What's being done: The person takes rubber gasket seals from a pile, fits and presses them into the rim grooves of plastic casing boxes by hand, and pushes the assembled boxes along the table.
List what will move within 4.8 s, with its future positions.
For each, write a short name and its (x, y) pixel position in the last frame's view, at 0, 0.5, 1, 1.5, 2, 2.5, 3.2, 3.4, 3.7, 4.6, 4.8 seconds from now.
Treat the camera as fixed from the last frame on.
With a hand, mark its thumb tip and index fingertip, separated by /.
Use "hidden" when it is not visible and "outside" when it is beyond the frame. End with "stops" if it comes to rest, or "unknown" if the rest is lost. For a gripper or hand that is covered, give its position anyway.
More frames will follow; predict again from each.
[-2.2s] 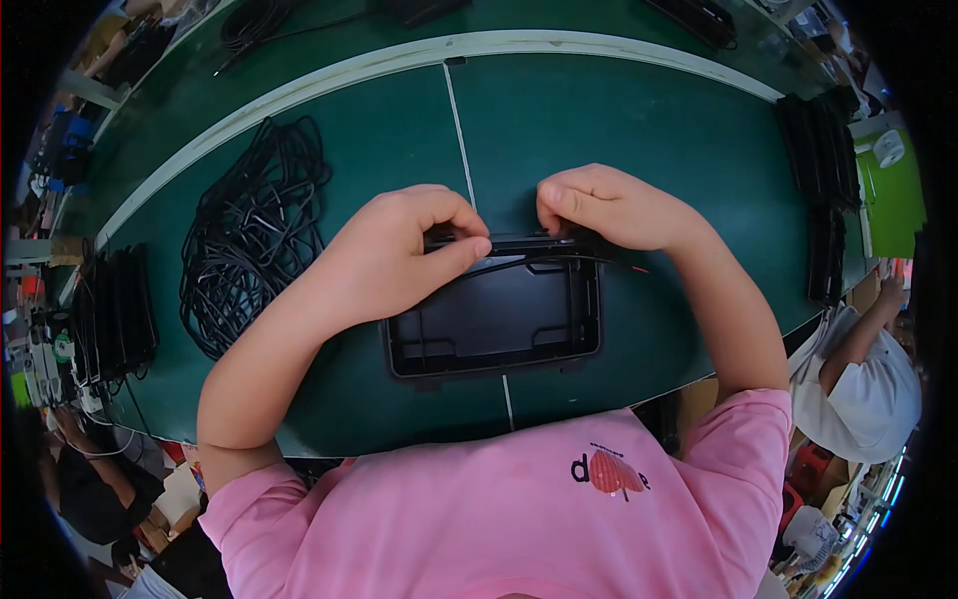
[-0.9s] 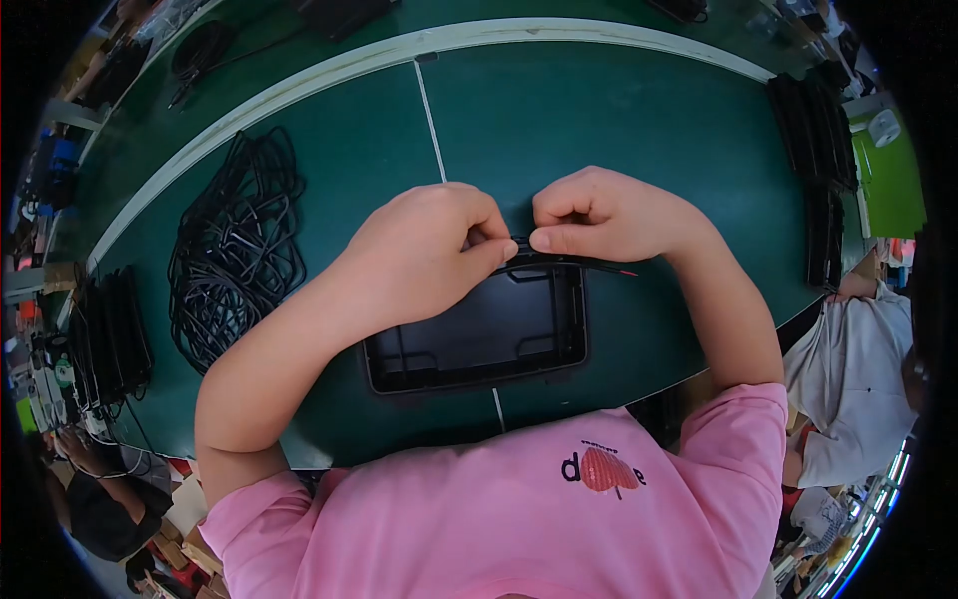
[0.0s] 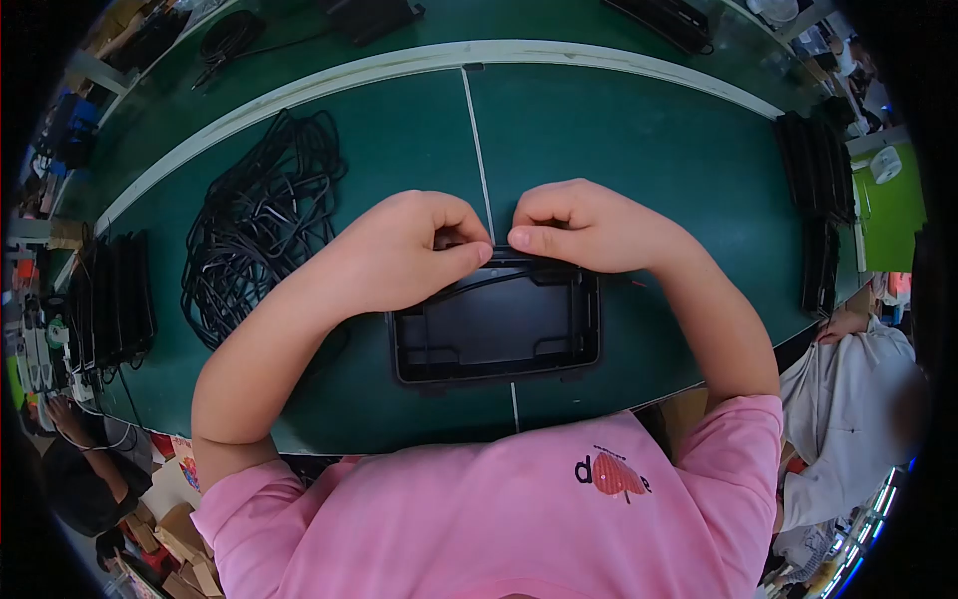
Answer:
black rubber gasket seal: (501, 252) (478, 252) (458, 252) (452, 252) (428, 255) (419, 252) (408, 259) (405, 260) (398, 267) (467, 374) (504, 381)
left hand: (485, 253)/(475, 254) (460, 254)/(462, 248) (431, 268)/(427, 248) unknown
right hand: (510, 245)/(522, 245) (493, 250)/(514, 252) (474, 251)/(499, 247) (462, 257)/(490, 253) (443, 254)/(469, 247) (426, 254)/(459, 247) (412, 260)/(455, 250) (412, 249)/(456, 247) (401, 260)/(439, 253) (499, 282)/(527, 263) (570, 405)/(582, 381)

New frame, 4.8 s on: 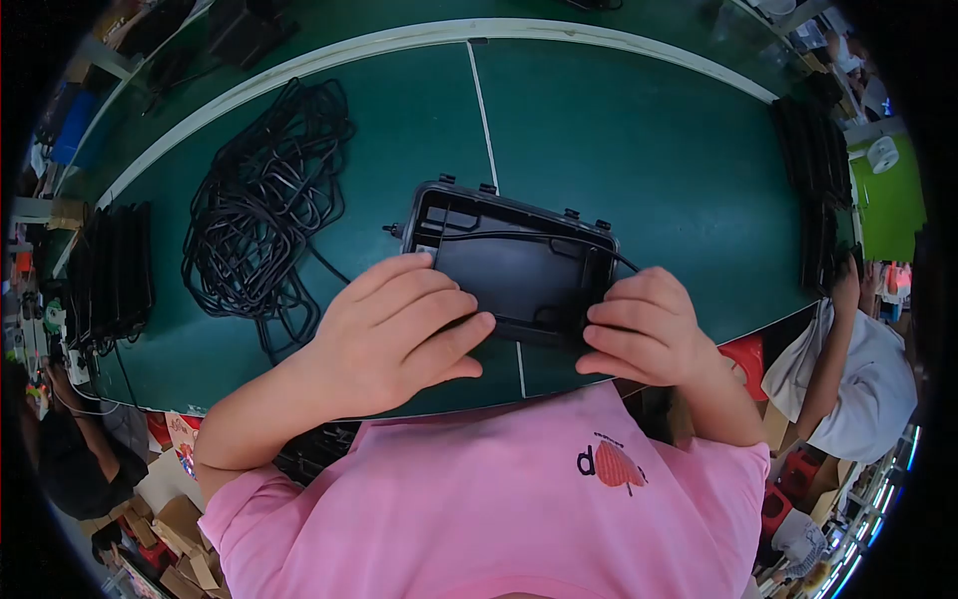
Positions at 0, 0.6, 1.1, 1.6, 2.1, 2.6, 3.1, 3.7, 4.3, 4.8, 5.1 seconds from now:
black rubber gasket seal: (512, 329) (532, 322) (522, 314) (522, 319) (518, 316) (510, 312) (499, 307) (479, 308) (489, 308) (503, 307) (486, 306)
left hand: (467, 366)/(483, 322) (468, 348)/(502, 321) (474, 344)/(502, 317) (496, 331)/(493, 317) (489, 326)/(487, 310) (487, 328)/(486, 311) (453, 339)/(470, 308) (439, 341)/(451, 319) (462, 339)/(468, 309) (457, 339)/(466, 316) (449, 341)/(461, 312)
right hand: (579, 359)/(592, 330) (579, 344)/(568, 332) (554, 334)/(538, 321) (543, 333)/(539, 314) (555, 333)/(541, 322) (553, 332)/(526, 322) (560, 330)/(516, 322) (549, 331)/(492, 319) stops

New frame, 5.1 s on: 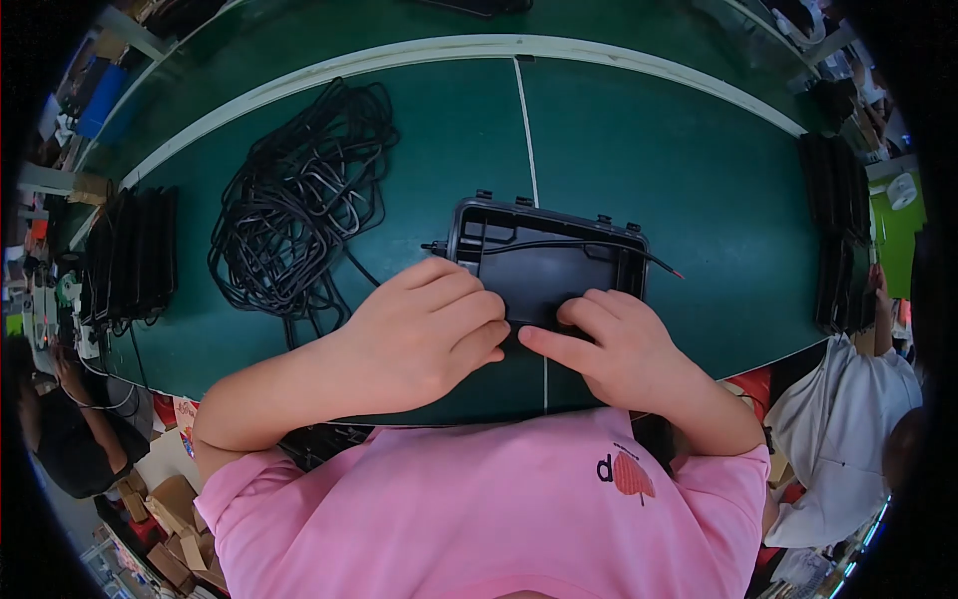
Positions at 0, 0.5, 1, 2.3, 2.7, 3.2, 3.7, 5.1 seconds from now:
black plastic casing box with cable: (546, 273) (544, 265) (542, 265) (547, 271) (552, 268) (551, 270) (565, 100) outside
left hand: (481, 357)/(498, 330) (467, 351)/(488, 326) (472, 348)/(482, 327) (449, 346)/(461, 323) (546, 335)/(540, 196) (550, 333)/(536, 208) (545, 138)/(523, 122) (358, 226)/(352, 156)
right hand: (572, 351)/(523, 335) (573, 346)/(514, 327) (576, 345)/(505, 325) (584, 367)/(567, 324) (553, 273)/(583, 185) (551, 273)/(571, 190) (745, 247)/(748, 218) (801, 188)/(810, 184)

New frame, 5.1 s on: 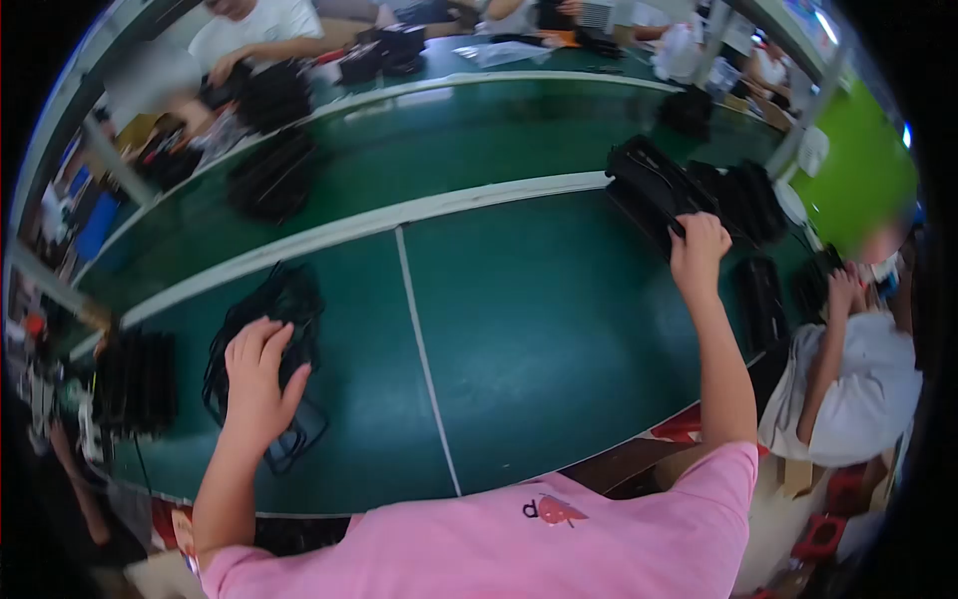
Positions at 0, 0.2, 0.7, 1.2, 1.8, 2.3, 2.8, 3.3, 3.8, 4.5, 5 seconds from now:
black plastic casing box with cable: (659, 192) (502, 315) (408, 383) stops
black rubber gasket seal: hidden hidden (307, 304) (265, 292) (310, 294) (353, 290) (461, 363) (450, 347) (443, 506) (526, 440) (531, 445)
left hand: (298, 371)/(286, 327) (260, 356)/(245, 329) (319, 313)/(304, 311) (222, 261)/(230, 269) (205, 262)/(214, 293) (237, 292)/(254, 316) (354, 378)/(354, 375) (334, 387)/(338, 377) (360, 526)/(363, 516) (473, 501)/(479, 475) (458, 452)/(467, 420)
right hand: (672, 233)/(678, 224) (567, 347)/(561, 335) (481, 415)/(462, 398) (467, 572)/(401, 476) outside (469, 313)/(458, 306) (565, 335)/(551, 330) (574, 346)/(558, 335) (571, 473)/(558, 464) (615, 427)/(606, 411) (592, 422)/(595, 414)

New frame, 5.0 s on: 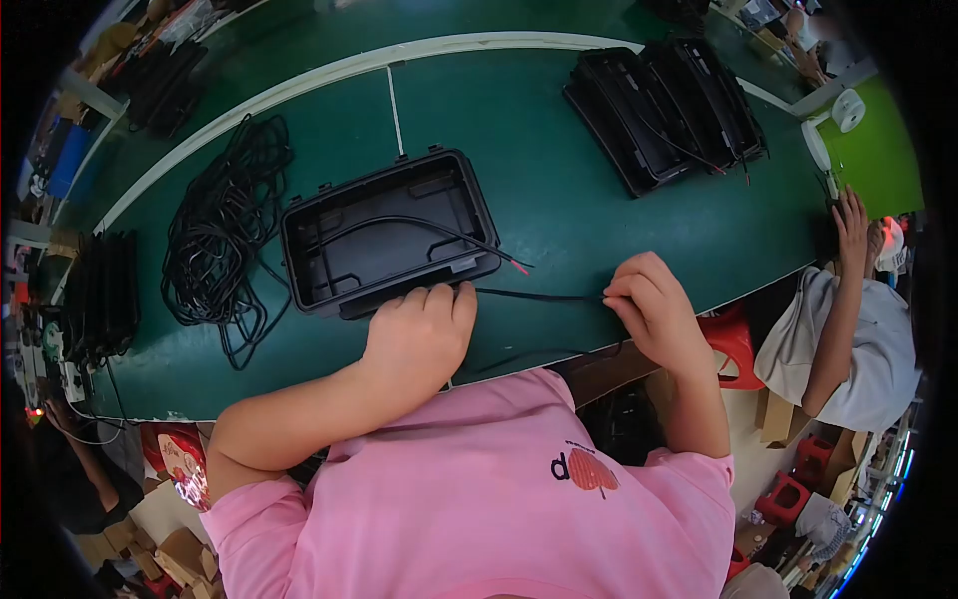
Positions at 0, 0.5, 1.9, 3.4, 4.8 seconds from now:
black plastic casing box with cable: (391, 235) (391, 235) (391, 235) (388, 238) (425, 260)
black rubber gasket seal: (539, 322) (530, 332) (361, 181) (374, 186) (421, 207)
left hand: (448, 328)/(460, 286) (423, 356)/(432, 342) (281, 211)/(287, 206) (290, 215)/(295, 217) (331, 218)/(341, 222)
right hand: (611, 302)/(618, 292) (632, 287)/(641, 281) (464, 154)/(467, 149) (462, 154)/(466, 162) (516, 196)/(513, 202)

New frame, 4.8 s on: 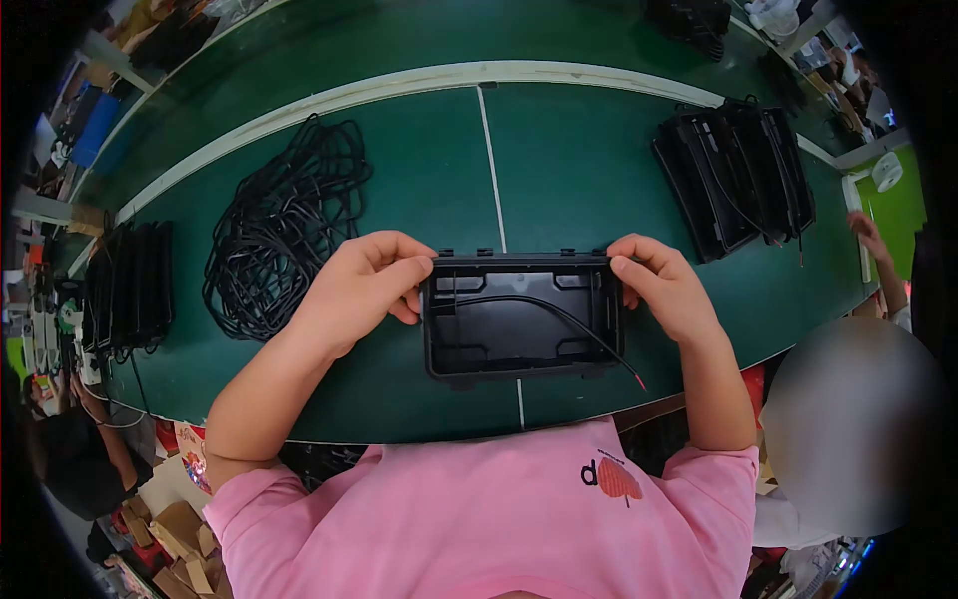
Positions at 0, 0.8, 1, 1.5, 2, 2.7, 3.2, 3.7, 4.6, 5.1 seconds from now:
black rubber gasket seal: (522, 261) (530, 243) (530, 244) (528, 243) (526, 244) (524, 250) (526, 251) (525, 251) (544, 250) (543, 251)
left hand: (426, 260)/(432, 261) (437, 266)/(433, 242) (472, 380)/(447, 330) (459, 387)/(443, 350) (439, 369)/(433, 301) (436, 376)/(437, 353) (427, 373)/(443, 366) (440, 381)/(457, 363) (518, 338)/(512, 249) (517, 335)/(510, 250)
right hand: (609, 259)/(603, 261) (628, 245)/(622, 232) (641, 336)/(656, 313) (650, 343)/(629, 321) (646, 329)/(626, 295) (603, 371)/(618, 338) (598, 368)/(617, 359) (598, 372)/(600, 356) (541, 346)/(585, 252) (539, 336)/(584, 251)

